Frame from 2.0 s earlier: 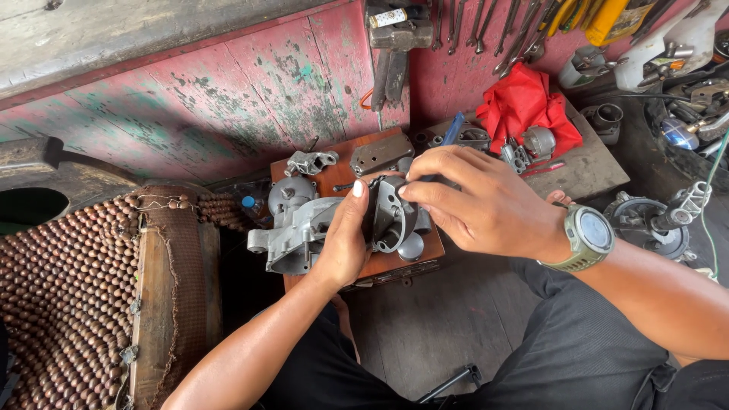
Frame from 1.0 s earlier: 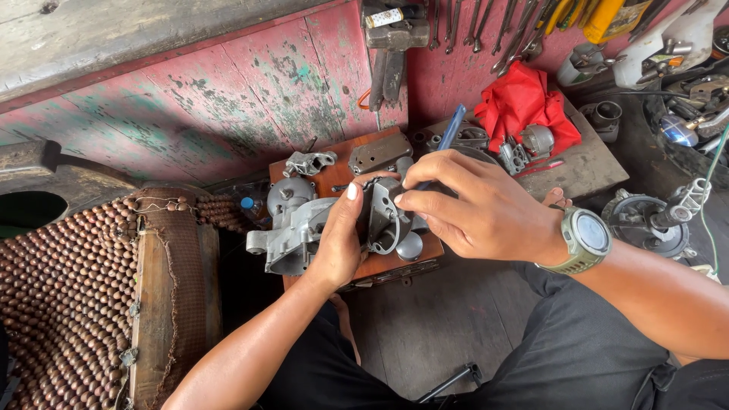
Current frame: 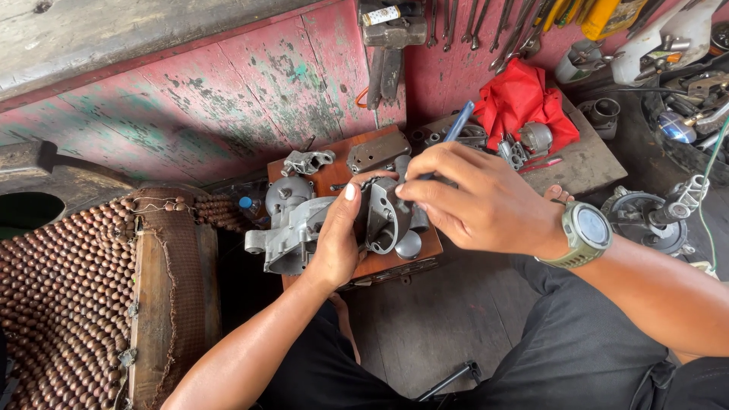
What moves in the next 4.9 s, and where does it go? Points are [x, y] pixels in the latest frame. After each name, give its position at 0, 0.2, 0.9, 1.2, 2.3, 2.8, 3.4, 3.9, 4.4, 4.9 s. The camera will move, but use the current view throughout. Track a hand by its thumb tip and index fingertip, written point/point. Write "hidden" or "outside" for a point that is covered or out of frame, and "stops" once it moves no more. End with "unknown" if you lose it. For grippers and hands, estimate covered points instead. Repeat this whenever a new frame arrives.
right hand: [422, 190]/[406, 190] [419, 201]/[403, 199] [419, 202]/[405, 197] [417, 205]/[405, 201] [422, 189]/[407, 190] [421, 202]/[403, 201] [420, 202]/[404, 200] [421, 189]/[408, 187] [419, 207]/[404, 203] [418, 199]/[405, 195]

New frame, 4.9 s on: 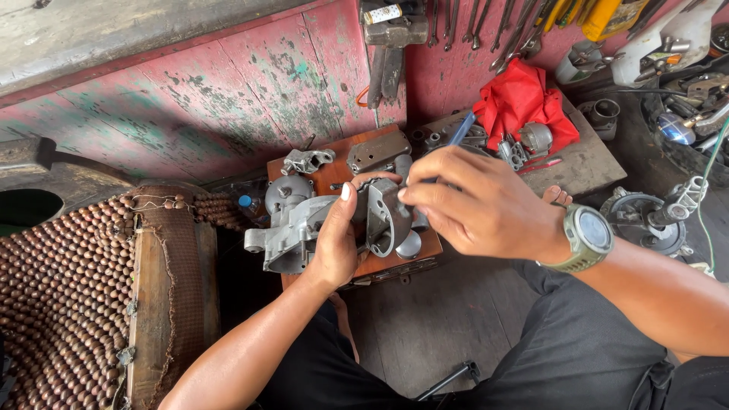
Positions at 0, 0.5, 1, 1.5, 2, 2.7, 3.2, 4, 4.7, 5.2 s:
left hand: [348, 185]/[398, 182] [338, 179]/[399, 176] [341, 180]/[402, 185] [341, 180]/[398, 183] [345, 181]/[403, 178] [340, 179]/[401, 182] [333, 177]/[397, 175] [345, 178]/[405, 169] [342, 175]/[401, 170] [368, 200]/[387, 180]

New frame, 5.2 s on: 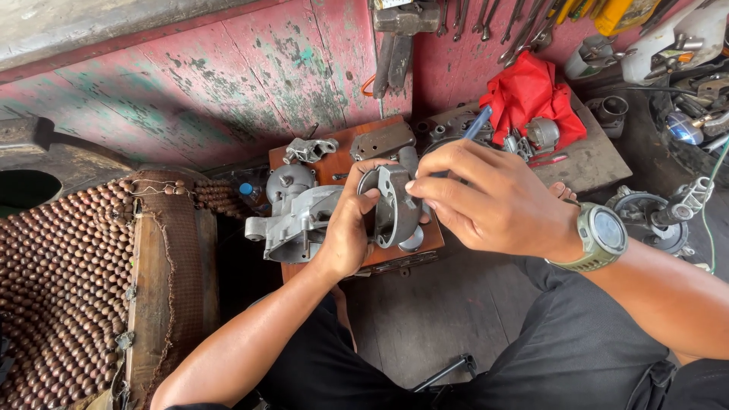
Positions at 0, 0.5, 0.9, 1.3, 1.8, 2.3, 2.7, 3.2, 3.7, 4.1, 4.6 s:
left hand: [375, 191]/[394, 171] [375, 187]/[397, 172] [411, 217]/[403, 179] [405, 209]/[398, 187] [355, 169]/[405, 166] [349, 167]/[404, 165] [363, 171]/[413, 175] [363, 173]/[409, 173] [351, 167]/[418, 197] [356, 169]/[419, 199] [356, 174]/[402, 194]

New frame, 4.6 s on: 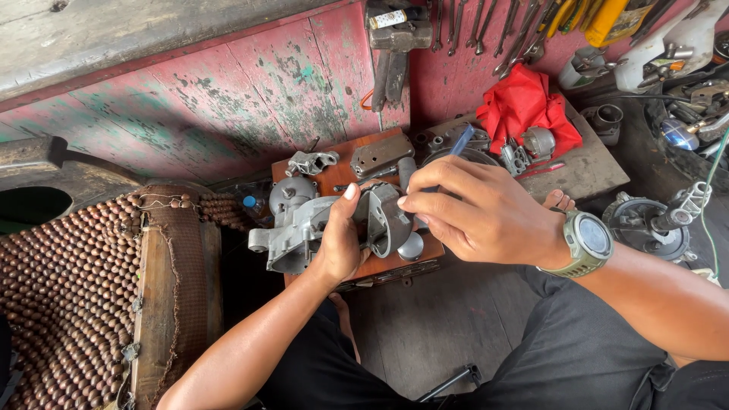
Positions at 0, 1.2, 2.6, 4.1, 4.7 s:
left hand: [354, 185]/[399, 203] [344, 179]/[409, 190] [393, 214]/[395, 184] [350, 181]/[403, 190] [353, 190]/[395, 186]

